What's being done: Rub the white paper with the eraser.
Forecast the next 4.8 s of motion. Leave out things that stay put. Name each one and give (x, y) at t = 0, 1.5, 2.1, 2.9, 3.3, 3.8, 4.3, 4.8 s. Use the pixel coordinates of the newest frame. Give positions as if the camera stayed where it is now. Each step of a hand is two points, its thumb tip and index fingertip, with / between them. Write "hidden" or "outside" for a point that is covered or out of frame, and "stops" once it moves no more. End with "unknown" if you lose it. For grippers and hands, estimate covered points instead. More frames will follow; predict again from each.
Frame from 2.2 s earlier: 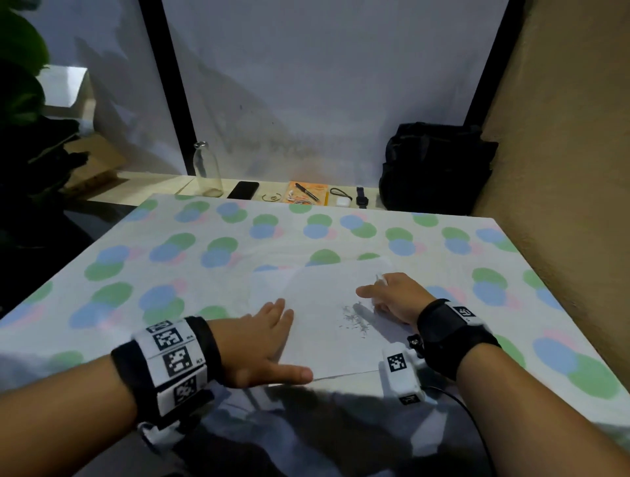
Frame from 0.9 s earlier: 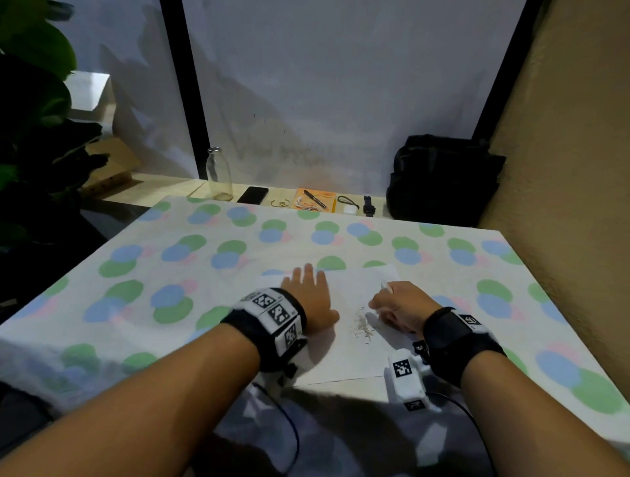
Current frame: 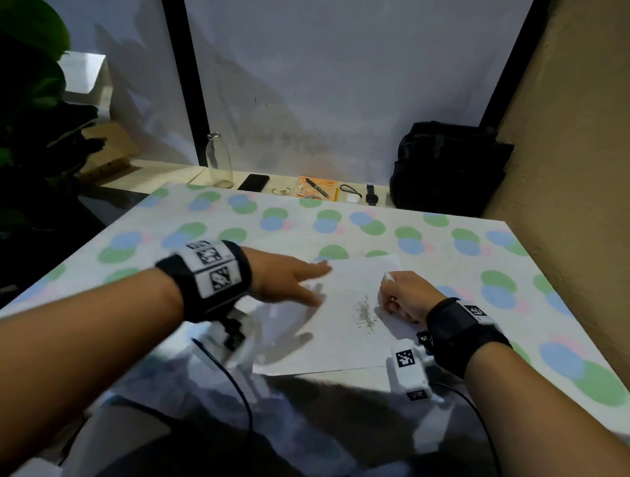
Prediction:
small white eraser: (388, 277) (391, 280) (299, 314) hidden hidden hidden hidden hidden
left hand: (324, 299)/(332, 265) (292, 296)/(297, 258) (266, 359)/(282, 280) (268, 352)/(288, 280) (268, 351)/(285, 278) stops
right hand: (386, 297)/(390, 301) (386, 273)/(398, 290) (304, 309)/(305, 307) (281, 299)/(283, 295) (282, 290)/(290, 292) (281, 312)/(288, 310) (300, 306)/(309, 304) (307, 299)/(316, 298)

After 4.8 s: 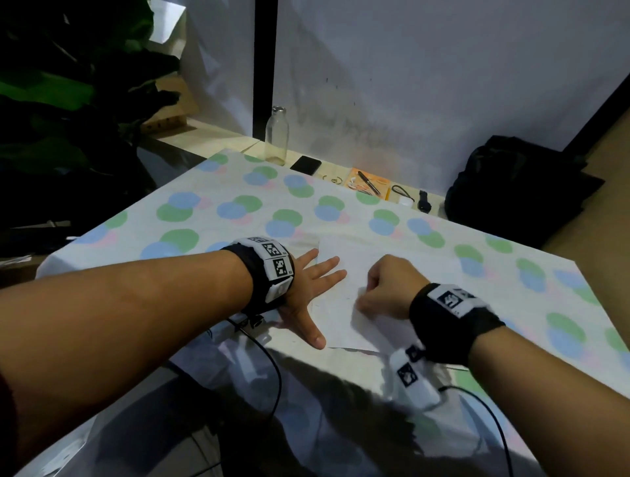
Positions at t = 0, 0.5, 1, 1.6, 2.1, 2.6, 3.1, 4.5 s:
white paper sheet: (384, 302) (384, 302) (384, 302) (384, 302) (384, 302) (389, 303) (386, 310) (380, 316)
small white eraser: hidden hidden (442, 310) (442, 311) (454, 311) (435, 310) (417, 288) hidden
left hand: (318, 345)/(341, 270) (319, 346)/(341, 270) (305, 326)/(326, 263) (441, 371)/(425, 302) (437, 358)/(431, 300) (326, 285)/(348, 265) (323, 318)/(333, 304) (332, 339)/(353, 269)
right hand: (362, 301)/(372, 302) (373, 303)/(388, 312) (450, 303)/(457, 318) (439, 304)/(464, 319) (449, 304)/(465, 317) (432, 311)/(461, 323) (422, 293)/(417, 288) (369, 282)/(374, 279)

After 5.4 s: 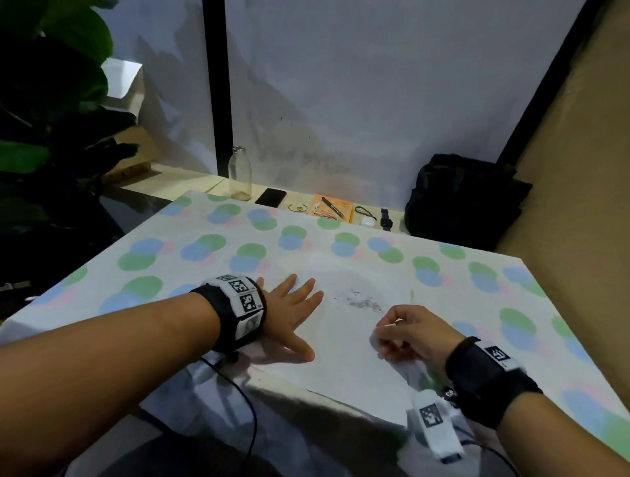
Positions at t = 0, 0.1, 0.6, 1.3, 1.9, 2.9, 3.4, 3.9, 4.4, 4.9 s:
small white eraser: (378, 332) (378, 333) (380, 336) hidden hidden hidden hidden hidden (383, 338) (390, 325)
left hand: (312, 359)/(320, 294) (332, 363)/(325, 301) (348, 322)/(351, 285) (366, 303)/(377, 304) (368, 319)/(390, 312) (369, 319)/(383, 319) (348, 308)/(343, 307) (328, 310)/(339, 298) (342, 308)/(355, 287) (299, 313)/(306, 292)
right hand: (379, 338)/(384, 335) (381, 339)/(386, 333) (386, 341)/(390, 332) (386, 338)/(390, 333) (385, 338)/(392, 333) (387, 340)/(391, 334) (385, 341)/(390, 334) (386, 338)/(390, 336) (388, 338)/(392, 336) (390, 329)/(401, 330)

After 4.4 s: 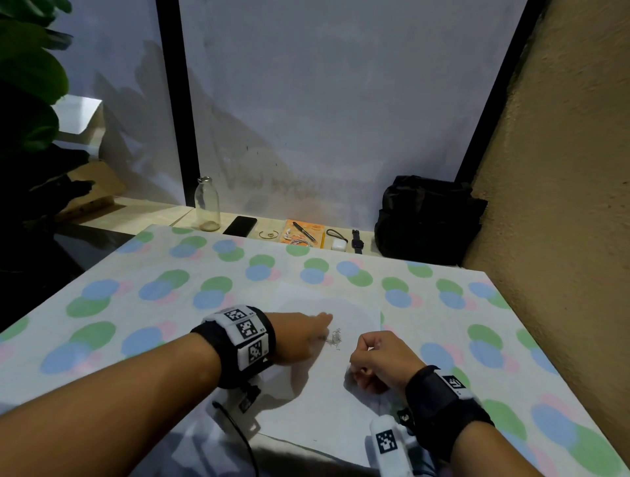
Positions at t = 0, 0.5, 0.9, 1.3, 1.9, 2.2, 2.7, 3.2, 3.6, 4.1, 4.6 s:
white paper sheet: (320, 366) (305, 364) (303, 368) (308, 369) (319, 368) stops
small white eraser: (352, 368) (358, 354) (345, 340) (336, 365) (300, 323) (255, 323) hidden hidden hidden hidden hidden
left hand: (310, 339)/(323, 316) (266, 348)/(274, 324) (253, 412)/(239, 384) (232, 356)/(238, 332) (233, 401)/(257, 318) (235, 402)/(258, 319) (236, 400)/(258, 316) (235, 403)/(259, 327) (238, 400)/(256, 314) stops
right hand: (358, 368)/(361, 365) (358, 359)/(369, 358) (337, 345)/(348, 340) (331, 370)/(335, 364) (297, 335)/(299, 327) (254, 325)/(257, 324) (251, 335)/(259, 333) (241, 377)/(244, 367) (243, 370)/(256, 366) (264, 334)/(274, 331) (276, 329)/(282, 326)

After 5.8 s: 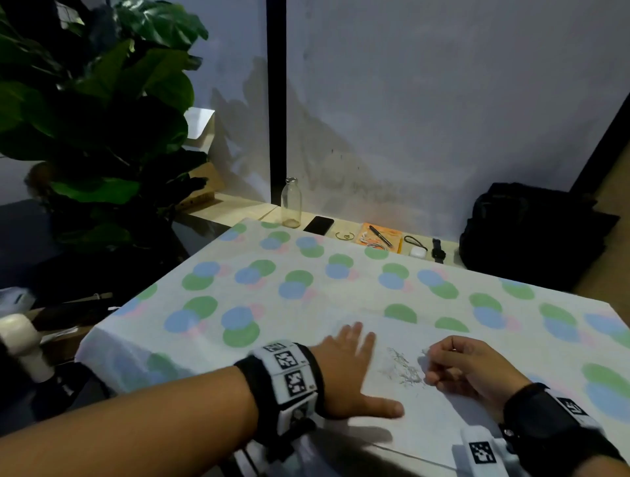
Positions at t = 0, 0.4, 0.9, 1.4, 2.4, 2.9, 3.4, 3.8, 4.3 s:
white paper sheet: (394, 386) (394, 386) (394, 386) (394, 386) (393, 381) (392, 352) stops
small white eraser: (426, 354) (425, 356) (425, 359) (425, 359) (389, 342) (355, 336) hidden hidden hidden
left hand: (399, 415)/(373, 332) (406, 447)/(377, 354) (411, 388)/(363, 323) (410, 404)/(385, 345) (320, 347)/(332, 323) (330, 385)/(347, 334) (319, 381)/(349, 331) stops
right hand: (431, 355)/(433, 360) (429, 357)/(434, 359) (429, 355)/(432, 358) (429, 355)/(434, 356) (385, 347)/(391, 339) (355, 345)/(357, 334) (337, 350)/(345, 343) (338, 343)/(347, 344) (336, 354)/(349, 356)

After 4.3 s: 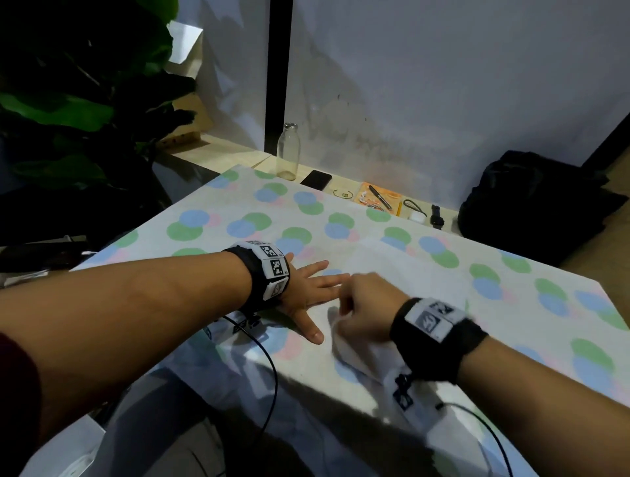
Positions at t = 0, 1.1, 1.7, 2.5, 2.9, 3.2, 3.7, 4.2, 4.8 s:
white paper sheet: (390, 320) (390, 320) (390, 320) (390, 320) (382, 324) (376, 332) stops
left hand: (318, 342)/(348, 288) (360, 415)/(352, 330) (399, 354)/(369, 287) (359, 280)/(360, 265) (324, 333)/(343, 283) (324, 342)/(341, 269) (319, 345)/(341, 269) stops
right hand: (338, 317)/(350, 319) (405, 338)/(415, 347) (402, 344)/(418, 350) (404, 350)/(418, 359) (414, 362)/(425, 365) (396, 325)/(408, 319) (341, 287)/(347, 286) (346, 281)/(348, 279) (357, 303)/(362, 300)

